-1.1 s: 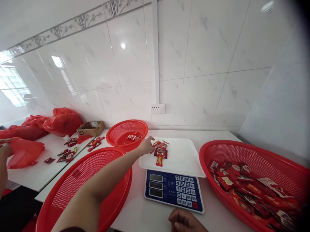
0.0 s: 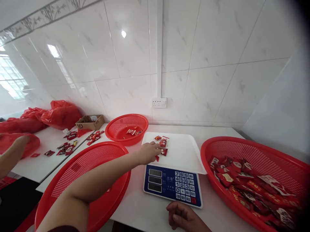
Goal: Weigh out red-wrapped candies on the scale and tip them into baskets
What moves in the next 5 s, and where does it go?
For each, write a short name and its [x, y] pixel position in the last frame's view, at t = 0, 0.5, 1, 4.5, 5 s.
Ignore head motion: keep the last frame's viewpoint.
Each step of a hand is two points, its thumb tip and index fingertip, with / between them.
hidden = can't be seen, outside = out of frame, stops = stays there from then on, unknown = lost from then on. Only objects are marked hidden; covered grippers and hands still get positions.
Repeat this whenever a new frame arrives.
small red plastic basket: [126, 128] [126, 128] [126, 128] [121, 128] [110, 128]
red candy with yellow label: [157, 158] [114, 183] stops
red and white patterned candy packet: [160, 151] [105, 183] stops
dark red candy packet: [164, 151] [164, 151] [164, 149] [100, 169] [100, 169]
red and white candy packet: [163, 142] [163, 142] [163, 142] [122, 163] [122, 163]
left hand: [155, 157]/[159, 156] [135, 156]/[135, 155] [160, 154]/[164, 152] [123, 139]/[123, 137] [106, 135]/[105, 133]

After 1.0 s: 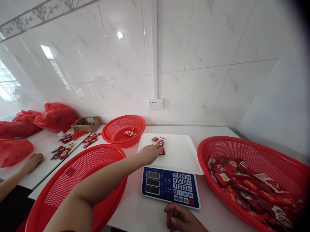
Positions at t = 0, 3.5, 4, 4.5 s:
small red plastic basket: [124, 130] [118, 130] [107, 130] [105, 129]
dark red candy packet: [161, 151] [95, 173] stops
red and white candy packet: [160, 143] [116, 167] stops
left hand: [157, 156]/[161, 153] [120, 141]/[120, 139] [103, 138]/[101, 135] [106, 138]/[105, 136]

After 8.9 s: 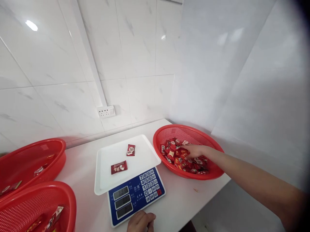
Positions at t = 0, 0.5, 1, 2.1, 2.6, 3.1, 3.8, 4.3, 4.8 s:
small bright red candy: hidden hidden [174, 143] [135, 156] [143, 155] [139, 158] [151, 148] hidden hidden
right hand: [186, 160]/[179, 147] [182, 160]/[177, 149] [176, 147]/[174, 146] [127, 152]/[126, 149] [139, 153]/[136, 149] [135, 157]/[132, 154] [147, 145]/[146, 144] [194, 163]/[186, 151] [182, 141]/[179, 136]

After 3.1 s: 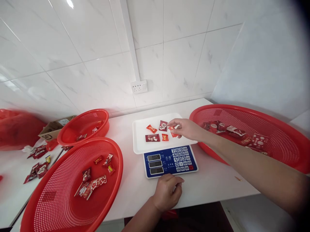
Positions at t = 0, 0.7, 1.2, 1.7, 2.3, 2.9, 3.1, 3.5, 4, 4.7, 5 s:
small bright red candy: [174, 132] [189, 124] hidden hidden hidden hidden hidden hidden hidden hidden hidden
handful of red candies: hidden hidden hidden hidden hidden hidden hidden hidden [231, 125] [236, 124] [217, 121]
right hand: [170, 130]/[166, 127] [185, 121]/[183, 120] [244, 150]/[233, 135] [232, 123]/[226, 117] [232, 145]/[234, 145] [232, 135]/[227, 132] [230, 135]/[229, 135] [225, 155]/[206, 139] [221, 125]/[216, 125] [224, 121]/[228, 124] [206, 118]/[209, 121]

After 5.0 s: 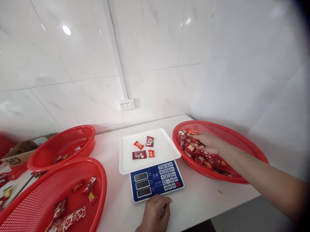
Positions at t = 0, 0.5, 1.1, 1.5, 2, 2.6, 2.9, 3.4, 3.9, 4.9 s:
handful of red candies: [193, 137] [164, 139] [193, 140] [217, 153] [189, 153] [188, 168] [225, 156] [216, 158] hidden hidden
left hand: [166, 204]/[172, 203] [165, 205]/[171, 204] [168, 210]/[174, 207] [168, 209]/[174, 206] [167, 207]/[174, 206] [167, 207]/[173, 205] [168, 205]/[175, 206] [167, 204]/[173, 203] [166, 205]/[172, 204] [168, 209]/[174, 207]
right hand: [185, 135]/[187, 137] [158, 137]/[157, 135] [191, 132]/[187, 130] [216, 144]/[215, 142] [186, 144]/[186, 143] [182, 156]/[178, 151] [216, 155]/[213, 146] [212, 155]/[207, 152] [189, 148]/[190, 148] [165, 183]/[168, 191]

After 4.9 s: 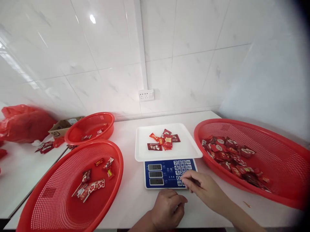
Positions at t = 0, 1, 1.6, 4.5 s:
left hand: [181, 203]/[188, 203] [155, 151]/[157, 146] [178, 148]/[174, 136] [159, 146]/[152, 135]
right hand: [181, 178]/[184, 186] [182, 194]/[182, 205] [185, 194]/[183, 205] unknown

